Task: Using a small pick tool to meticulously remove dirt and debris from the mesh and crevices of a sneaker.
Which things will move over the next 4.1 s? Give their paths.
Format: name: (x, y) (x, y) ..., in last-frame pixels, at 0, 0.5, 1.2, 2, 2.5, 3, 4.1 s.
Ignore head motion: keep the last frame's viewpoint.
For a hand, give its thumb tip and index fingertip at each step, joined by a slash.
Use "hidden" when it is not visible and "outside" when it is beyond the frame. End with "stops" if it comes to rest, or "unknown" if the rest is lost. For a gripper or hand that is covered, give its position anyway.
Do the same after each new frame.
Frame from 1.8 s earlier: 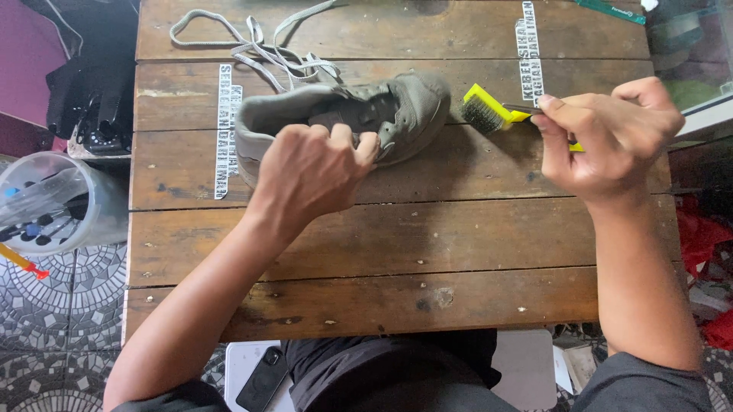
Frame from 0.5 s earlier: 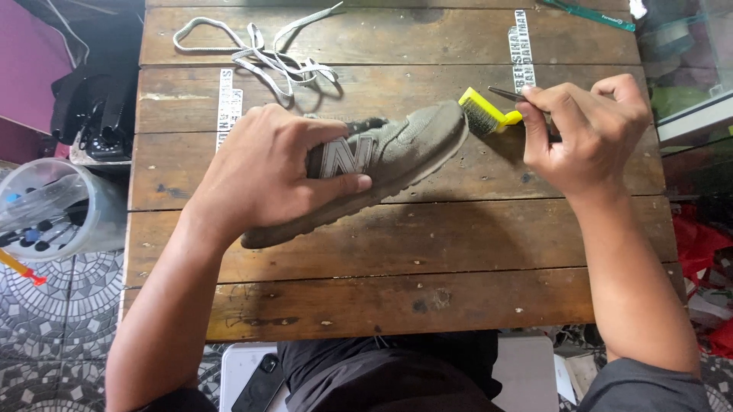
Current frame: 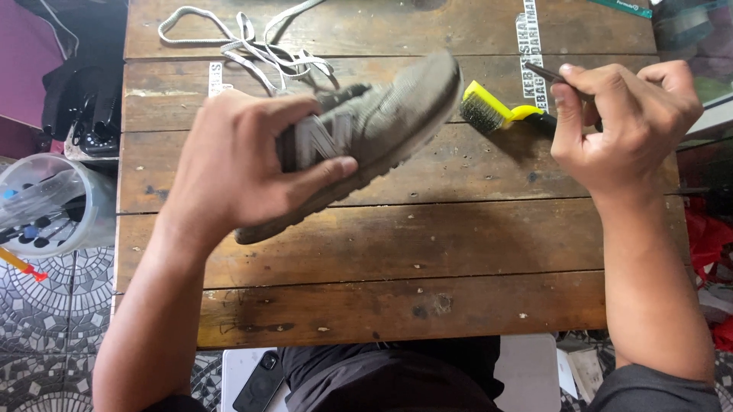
gray sneaker: (344, 140) (339, 142) (366, 173) (365, 177) stops
dark-handled scissors: (578, 88) (602, 76) (555, 98) (469, 178) (467, 192) (474, 180) (471, 180)
left hand: (358, 163)/(335, 121) (347, 163)/(299, 142) (386, 189)/(367, 147) (390, 189)/(348, 175) (387, 188)/(365, 162) (386, 187)/(357, 171) (386, 188)/(374, 139)
right hand: (560, 74)/(566, 76) (585, 67)/(592, 66) (546, 91)/(544, 86) (426, 175)/(422, 193) (430, 184)/(426, 197) (430, 176)/(434, 195) (415, 176)/(439, 196)

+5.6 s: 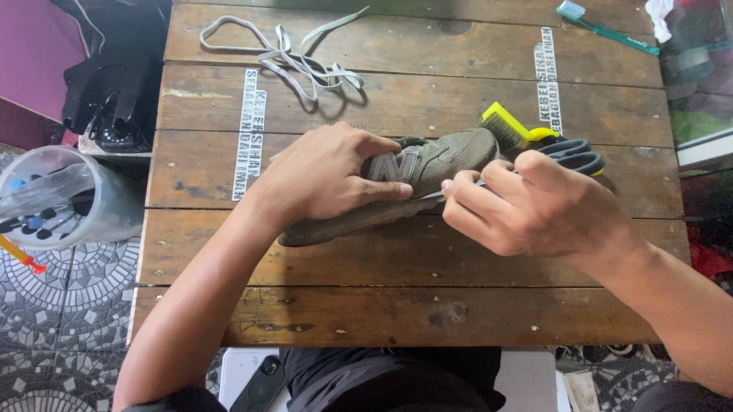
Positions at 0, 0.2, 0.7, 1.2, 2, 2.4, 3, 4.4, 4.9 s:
gray sneaker: (389, 180) (389, 180) (394, 180) (399, 183) (404, 195) stops
dark-handled scissors: (504, 176) (536, 174) (571, 157) (564, 144) (545, 192) (554, 184) (546, 184) (550, 201) (525, 202)
left hand: (414, 193)/(394, 167) (415, 192)/(398, 156) (419, 195)/(398, 161) (420, 197)/(372, 186) (418, 212)/(372, 190) (417, 214)/(375, 193) stops
right hand: (460, 188)/(471, 201) (479, 173)/(502, 195) (552, 147)/(552, 152) (544, 138)/(539, 146) (536, 183)/(512, 197) (546, 172)/(527, 188) (531, 181)/(522, 192) (547, 179)/(505, 186) (492, 198)/(488, 202)

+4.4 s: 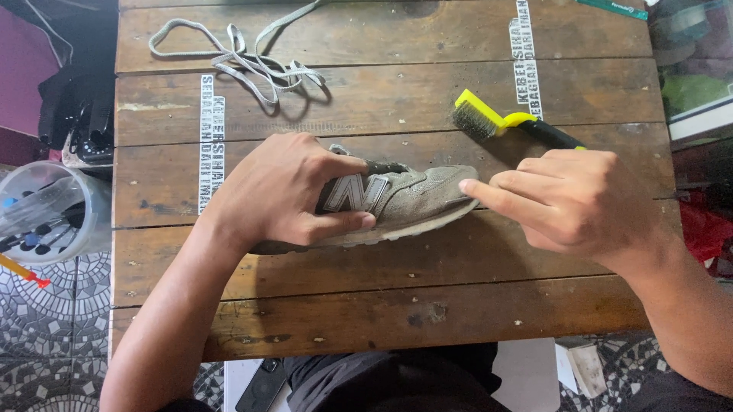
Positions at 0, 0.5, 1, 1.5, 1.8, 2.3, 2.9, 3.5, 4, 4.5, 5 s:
dark-handled scissors: (515, 200) (484, 206) (482, 202) (487, 205) (484, 228) (521, 202) (512, 220) (525, 198) (530, 186) (524, 176) (525, 169)
right hand: (511, 176)/(468, 186) (450, 203)/(446, 207) (449, 199)/(438, 210) (456, 200)/(436, 215) (461, 227)/(439, 227) (512, 187)/(478, 209) (497, 213)/(468, 228) (505, 192)/(488, 209) (500, 185)/(495, 204) (493, 186)/(495, 203) (495, 184)/(502, 201)

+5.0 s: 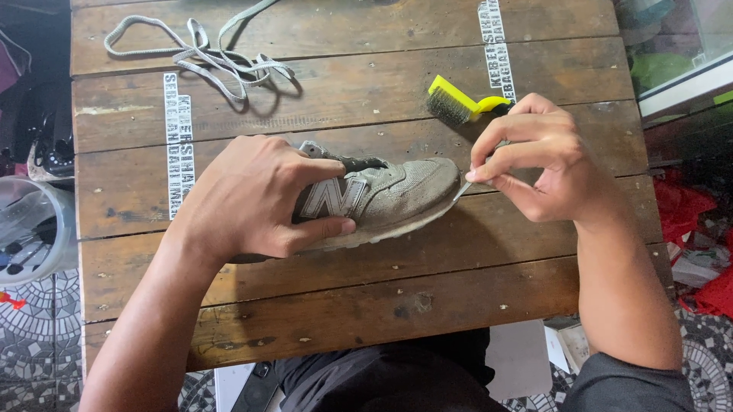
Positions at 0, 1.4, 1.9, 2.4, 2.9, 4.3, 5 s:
dark-handled scissors: (499, 152) (492, 169) (493, 183) (484, 193) (487, 185) (444, 182) (451, 185)
right hand: (471, 169)/(479, 187) (466, 162)/(458, 187) (461, 174)/(450, 199) (455, 191)/(443, 208) (467, 181)/(444, 199) (427, 174)/(405, 194) (428, 183)/(412, 199)

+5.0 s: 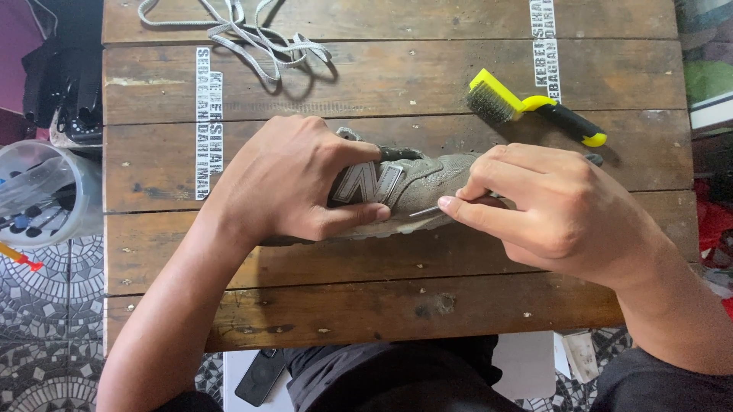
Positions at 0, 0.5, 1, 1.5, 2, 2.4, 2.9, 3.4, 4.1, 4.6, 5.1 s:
dark-handled scissors: (498, 190) (497, 190) (494, 184) (498, 173) (495, 180) (494, 175) (494, 184) (496, 186) (504, 209) (507, 191) (507, 192)
left hand: (391, 210)/(340, 187) (392, 210)/(337, 188) (391, 200)/(365, 169) (392, 199)/(344, 175) (389, 200)/(341, 177) (388, 197)/(342, 176) (391, 208)/(347, 183) (390, 206)/(350, 180) (390, 215)/(339, 191) (390, 204)/(347, 180) (391, 210)/(345, 184)
right hand: (473, 185)/(455, 200) (458, 191)/(464, 204) (465, 178)/(453, 193) (478, 166)/(451, 188) (474, 170)/(448, 196) (469, 171)/(453, 193) (450, 190)/(473, 207) (459, 195)/(466, 208) (458, 222)/(494, 227) (502, 182)/(474, 200) (500, 183)/(474, 205)

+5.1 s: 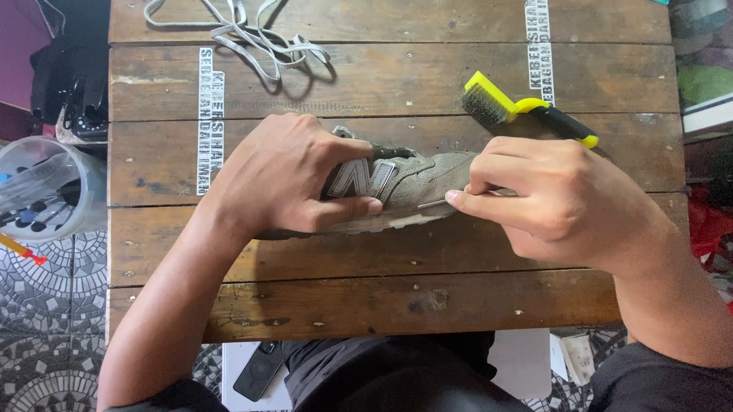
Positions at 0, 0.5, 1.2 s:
dark-handled scissors: (495, 189) (475, 200) (471, 204)
right hand: (488, 181)/(463, 201) (444, 194)/(439, 202) (416, 213)/(463, 234)

